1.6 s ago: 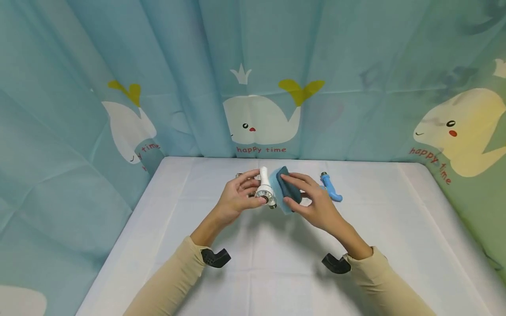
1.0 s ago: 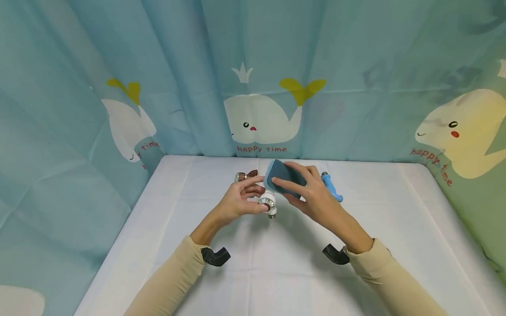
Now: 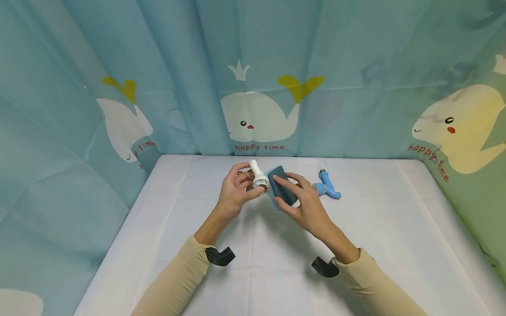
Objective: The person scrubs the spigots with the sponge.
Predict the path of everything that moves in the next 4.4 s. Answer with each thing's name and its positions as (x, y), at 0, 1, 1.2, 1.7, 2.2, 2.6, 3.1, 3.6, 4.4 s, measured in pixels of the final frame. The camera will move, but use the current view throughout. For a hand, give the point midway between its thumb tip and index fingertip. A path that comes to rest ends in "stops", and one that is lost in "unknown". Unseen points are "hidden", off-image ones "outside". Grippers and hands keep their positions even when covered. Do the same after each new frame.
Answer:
white spigot: (259, 177) (261, 177) (260, 181) (282, 179) (296, 182) (279, 184) stops
brown spigot: (246, 176) (246, 176) (246, 176) (246, 176) (246, 176) (254, 184) (267, 170) (264, 172) (254, 177)
blue sponge: (281, 188) (281, 185) (293, 189) (337, 189) (353, 190) (349, 196) (332, 198) (270, 190) (281, 179)
left hand: (258, 178) (261, 179) (263, 181) (287, 177) (294, 181) (257, 188) (261, 171) (261, 181) (261, 184)
right hand: (275, 189) (282, 182) (292, 183) (339, 181) (356, 183) (351, 190) (332, 192) (270, 196) (275, 190)

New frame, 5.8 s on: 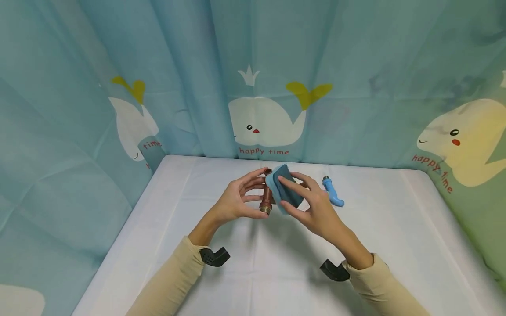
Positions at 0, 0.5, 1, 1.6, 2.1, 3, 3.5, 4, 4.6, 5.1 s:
brown spigot: (267, 194) (266, 202) (269, 199) (271, 203) (270, 204) (264, 187) (265, 192) (263, 197) (267, 198) (266, 193)
blue sponge: (285, 188) (282, 188) (286, 180) (286, 180) (286, 181) (282, 193) (291, 192) (286, 185) (289, 184) (303, 175)
left hand: (268, 190) (270, 193) (272, 196) (273, 202) (273, 204) (267, 189) (267, 193) stops
right hand: (283, 190) (278, 199) (281, 193) (281, 191) (284, 187) (280, 201) (288, 198) (280, 201) (282, 199) (298, 186)

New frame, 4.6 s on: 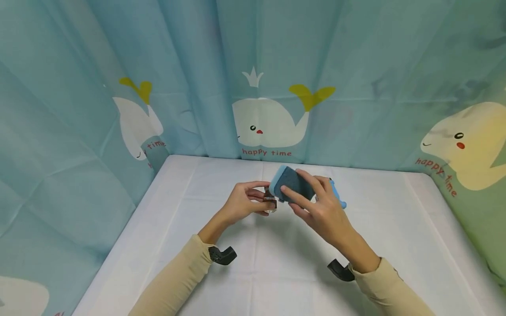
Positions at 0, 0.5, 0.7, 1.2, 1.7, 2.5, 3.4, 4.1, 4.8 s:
brown spigot: (270, 198) (269, 194) (267, 195) (266, 200) (263, 199) (266, 202) (266, 180) (266, 178) (270, 188)
blue sponge: (292, 184) (306, 176) (307, 180) (310, 185) (310, 188) (312, 189) (290, 189) stops
left hand: (272, 196) (272, 196) (271, 197) (269, 195) (264, 192) (258, 189) (267, 177) (264, 175) (266, 188)
right hand: (284, 200) (300, 187) (304, 189) (305, 193) (306, 197) (308, 198) (286, 195) (284, 192) (289, 190)

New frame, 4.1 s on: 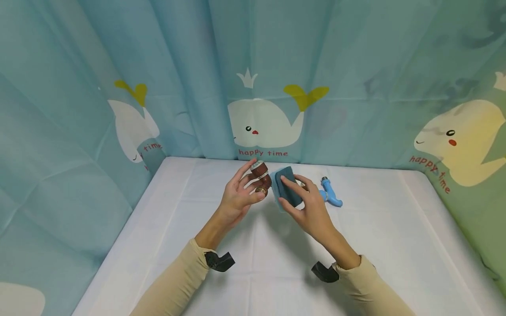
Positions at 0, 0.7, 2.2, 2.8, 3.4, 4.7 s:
brown spigot: (262, 178) (266, 187) (264, 180) (262, 168) (269, 179) (270, 185)
blue sponge: (286, 188) (289, 190) (281, 193) (279, 185) (289, 185) (285, 170)
left hand: (259, 175) (262, 188) (263, 180) (260, 168) (267, 175) (270, 179)
right hand: (280, 191) (285, 189) (279, 196) (279, 188) (286, 184) (282, 180)

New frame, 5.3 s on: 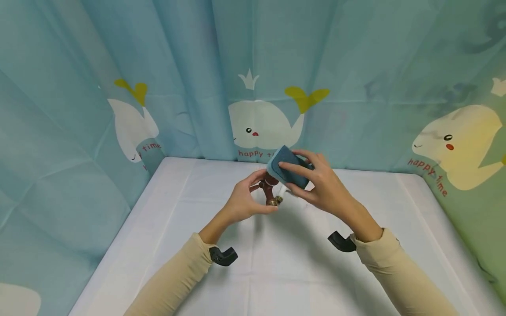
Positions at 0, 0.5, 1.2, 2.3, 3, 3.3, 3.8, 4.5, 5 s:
brown spigot: (269, 188) (271, 197) (268, 192) (271, 200) (268, 199) (268, 189) (266, 178) stops
blue sponge: (289, 169) (290, 178) (291, 182) (295, 178) (289, 182) (293, 178) (288, 187) (290, 190) (287, 187)
left hand: (275, 189) (277, 199) (270, 194) (272, 203) (272, 201) (268, 193) (262, 176) (260, 174) (264, 179)
right hand: (284, 179) (288, 180) (289, 182) (291, 181) (286, 187) (289, 179) (283, 189) (283, 196) (283, 193)

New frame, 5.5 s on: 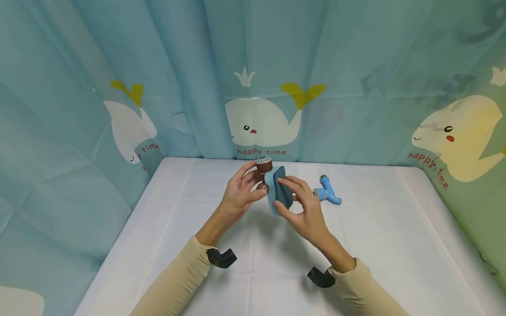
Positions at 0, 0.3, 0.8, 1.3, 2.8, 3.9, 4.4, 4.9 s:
brown spigot: (263, 173) (257, 182) (262, 196) (262, 195) (263, 179) (271, 197) (264, 191) (259, 186)
blue sponge: (279, 189) (290, 185) (300, 189) (304, 190) (283, 190) (284, 174) (295, 173) (291, 179)
left hand: (262, 174) (256, 173) (258, 191) (254, 185) (257, 179) (267, 188) (263, 185) (263, 188)
right hand: (278, 193) (287, 189) (298, 191) (304, 192) (281, 194) (281, 181) (292, 177) (288, 185)

